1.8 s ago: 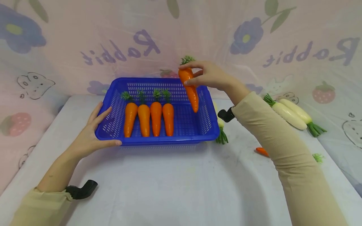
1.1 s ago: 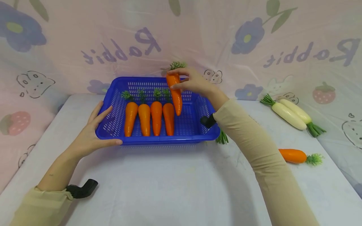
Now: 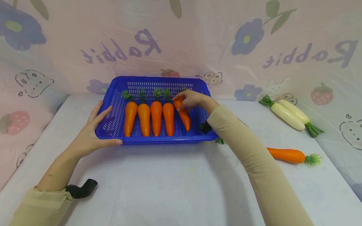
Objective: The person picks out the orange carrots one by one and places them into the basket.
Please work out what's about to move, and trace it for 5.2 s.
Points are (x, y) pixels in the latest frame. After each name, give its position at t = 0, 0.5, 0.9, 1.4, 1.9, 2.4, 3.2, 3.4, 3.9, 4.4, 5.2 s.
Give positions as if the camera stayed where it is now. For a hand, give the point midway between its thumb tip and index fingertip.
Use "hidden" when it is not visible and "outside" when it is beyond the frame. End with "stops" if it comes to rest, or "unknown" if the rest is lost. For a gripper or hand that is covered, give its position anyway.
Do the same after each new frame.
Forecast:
right hand: (176, 105) (178, 101) (183, 87) (192, 80) (199, 82) (209, 88) (225, 99) (230, 101) (240, 106) (251, 112) (267, 123)

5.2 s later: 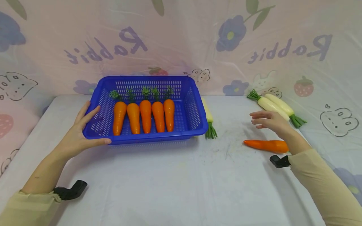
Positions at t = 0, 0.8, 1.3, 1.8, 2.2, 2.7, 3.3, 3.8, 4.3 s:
orange carrot with green top: (268, 146) (268, 146) (268, 146) (269, 145) (267, 141) (262, 139) (256, 136) (252, 135) (248, 131)
right hand: (254, 117) (272, 126) (279, 131) (281, 139) (270, 133) (261, 127) (253, 128) (250, 128) (246, 124)

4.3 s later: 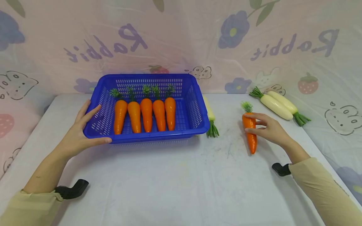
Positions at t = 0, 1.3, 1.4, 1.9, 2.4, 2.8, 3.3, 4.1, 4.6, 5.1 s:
orange carrot with green top: (251, 132) (234, 105) (231, 103) (221, 98) (211, 95) (202, 93) (195, 95) (181, 92) (175, 97) (176, 108)
right hand: (249, 123) (234, 93) (231, 91) (221, 86) (210, 83) (199, 80) (189, 84) (176, 83) (171, 87) (175, 97)

